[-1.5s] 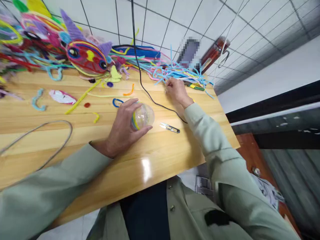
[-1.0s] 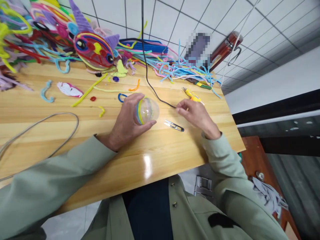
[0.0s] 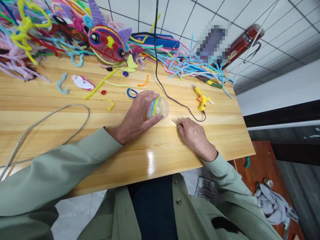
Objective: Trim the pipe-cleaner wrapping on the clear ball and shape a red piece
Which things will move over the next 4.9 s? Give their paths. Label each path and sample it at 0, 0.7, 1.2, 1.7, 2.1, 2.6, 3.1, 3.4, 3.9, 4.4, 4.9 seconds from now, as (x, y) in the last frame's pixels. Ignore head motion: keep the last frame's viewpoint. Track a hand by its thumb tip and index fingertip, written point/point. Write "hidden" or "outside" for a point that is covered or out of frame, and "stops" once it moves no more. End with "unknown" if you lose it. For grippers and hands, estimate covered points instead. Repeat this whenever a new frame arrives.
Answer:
small black thread snips: (177, 123) (169, 116) (169, 117) (170, 117) (169, 116) (170, 117) (170, 117) (170, 119) (171, 117) stops
left hand: (162, 118)/(161, 96) (165, 127)/(159, 98) (166, 127)/(163, 99) (165, 122)/(162, 101) (164, 122)/(162, 99) (165, 125)/(162, 100) (164, 124)/(163, 102) (165, 126)/(163, 100) (166, 125)/(164, 102) stops
right hand: (181, 126)/(180, 128) (164, 120)/(170, 122) (165, 120)/(170, 125) (166, 120)/(171, 124) (166, 119)/(170, 122) (167, 123)/(169, 124) (166, 122)/(170, 122) (167, 123)/(170, 124) (168, 121)/(171, 122) stops

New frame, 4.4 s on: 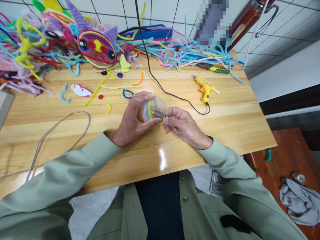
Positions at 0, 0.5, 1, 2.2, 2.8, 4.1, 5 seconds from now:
small black thread snips: (161, 114) (162, 114) (163, 113) (178, 116) hidden (181, 119) (177, 107)
left hand: (161, 122)/(155, 99) (161, 123)/(154, 100) (162, 122)/(153, 100) (157, 117)/(148, 94) (157, 117)/(150, 95) (161, 122)/(150, 93) (154, 114)/(148, 88)
right hand: (161, 120)/(167, 120) (160, 118)/(166, 119) (161, 115)/(167, 118) (174, 116)/(171, 113) (174, 116)/(172, 117) (181, 111)/(181, 107) unknown

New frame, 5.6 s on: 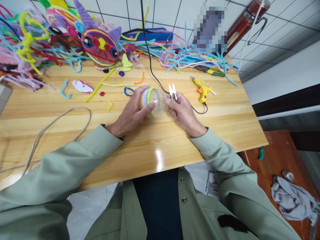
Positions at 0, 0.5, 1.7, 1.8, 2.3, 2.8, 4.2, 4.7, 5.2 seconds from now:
small black thread snips: (174, 94) (172, 96) (161, 110) stops
left hand: (155, 108)/(151, 86) (158, 114)/(150, 87) (158, 123)/(152, 90) (158, 122)/(154, 91) (159, 120)/(155, 93) (158, 121)/(153, 92) (162, 122)/(157, 94) (161, 118)/(156, 93) (160, 117)/(157, 96)
right hand: (163, 97)/(169, 99) (167, 98)/(173, 105) (160, 113)/(166, 119) stops

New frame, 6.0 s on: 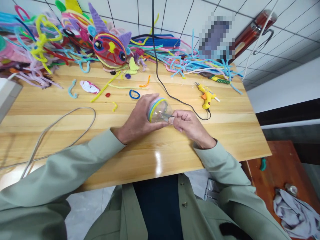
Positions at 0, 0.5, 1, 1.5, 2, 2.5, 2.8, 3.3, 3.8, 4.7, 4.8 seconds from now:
clear ball wrapped with colorful pipe cleaners: (159, 111) (159, 114) (158, 114) (157, 111) (157, 111) (157, 110) (157, 110) (157, 111) (155, 108) (156, 105) (157, 104)
small black thread snips: (168, 117) (167, 119) (168, 119) (166, 115) (166, 116) (167, 115) (167, 116) (173, 112) (180, 117) (183, 121) (183, 121)
left hand: (167, 126)/(160, 93) (168, 131)/(166, 105) (167, 126)/(167, 103) (166, 124)/(164, 101) (167, 124)/(164, 101) (166, 123)/(160, 99) (165, 124)/(161, 100) (166, 126)/(160, 99) (165, 125)/(156, 92) (163, 121)/(157, 93) (162, 118)/(156, 91)
right hand: (166, 119)/(174, 125) (167, 120)/(179, 128) (165, 121)/(175, 128) (165, 117)/(171, 125) (165, 118)/(173, 125) (165, 117)/(171, 124) (165, 117)/(172, 124) (172, 112)/(174, 121) (178, 118)/(179, 122) (162, 128)/(163, 127) (162, 126)/(163, 128)

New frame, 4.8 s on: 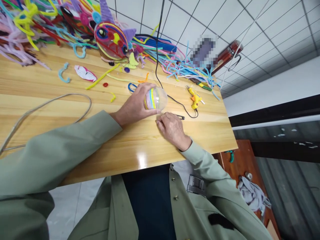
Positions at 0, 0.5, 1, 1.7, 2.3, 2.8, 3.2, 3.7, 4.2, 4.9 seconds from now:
clear ball wrapped with colorful pipe cleaners: (155, 99) (154, 97) (150, 90) (144, 81) (153, 93) (156, 100) stops
small black thread snips: (180, 117) (180, 117) (180, 117) (180, 117) (180, 117) (180, 117) (180, 117) (175, 116) (177, 104) (164, 105)
left hand: (159, 112)/(156, 87) (158, 109)/(155, 85) (158, 105)/(150, 78) (156, 95)/(142, 66) (156, 106)/(153, 79) (157, 111)/(157, 88) (159, 111)/(159, 88) (154, 98)/(157, 87) (160, 111)/(159, 88) (160, 111)/(161, 93)
right hand: (158, 120)/(158, 122) (162, 116)/(161, 119) (169, 111)/(168, 112) (147, 114)/(146, 117) (179, 77)/(180, 80) (181, 83)/(178, 83) (171, 89)/(171, 90) (173, 117)/(174, 114) (177, 106)/(180, 108) (161, 108)/(166, 111)

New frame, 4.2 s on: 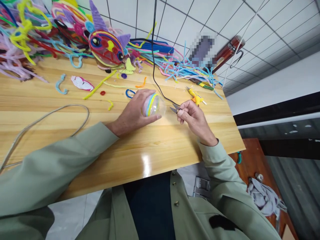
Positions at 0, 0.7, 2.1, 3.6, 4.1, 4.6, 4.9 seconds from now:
small black thread snips: (177, 109) (162, 111) (162, 110) (174, 103) (173, 102) (175, 102) (175, 102)
left hand: (159, 117)/(156, 93) (159, 116)/(159, 97) (159, 115)/(158, 98) (159, 117)/(155, 94) (150, 106)/(148, 94) (159, 115)/(156, 95) (162, 121)/(157, 95)
right hand: (176, 111)/(180, 112) (159, 115)/(165, 117) (161, 111)/(165, 116) (174, 102)/(173, 107) (174, 103)/(172, 108) (174, 101)/(173, 107) (175, 101)/(174, 106)

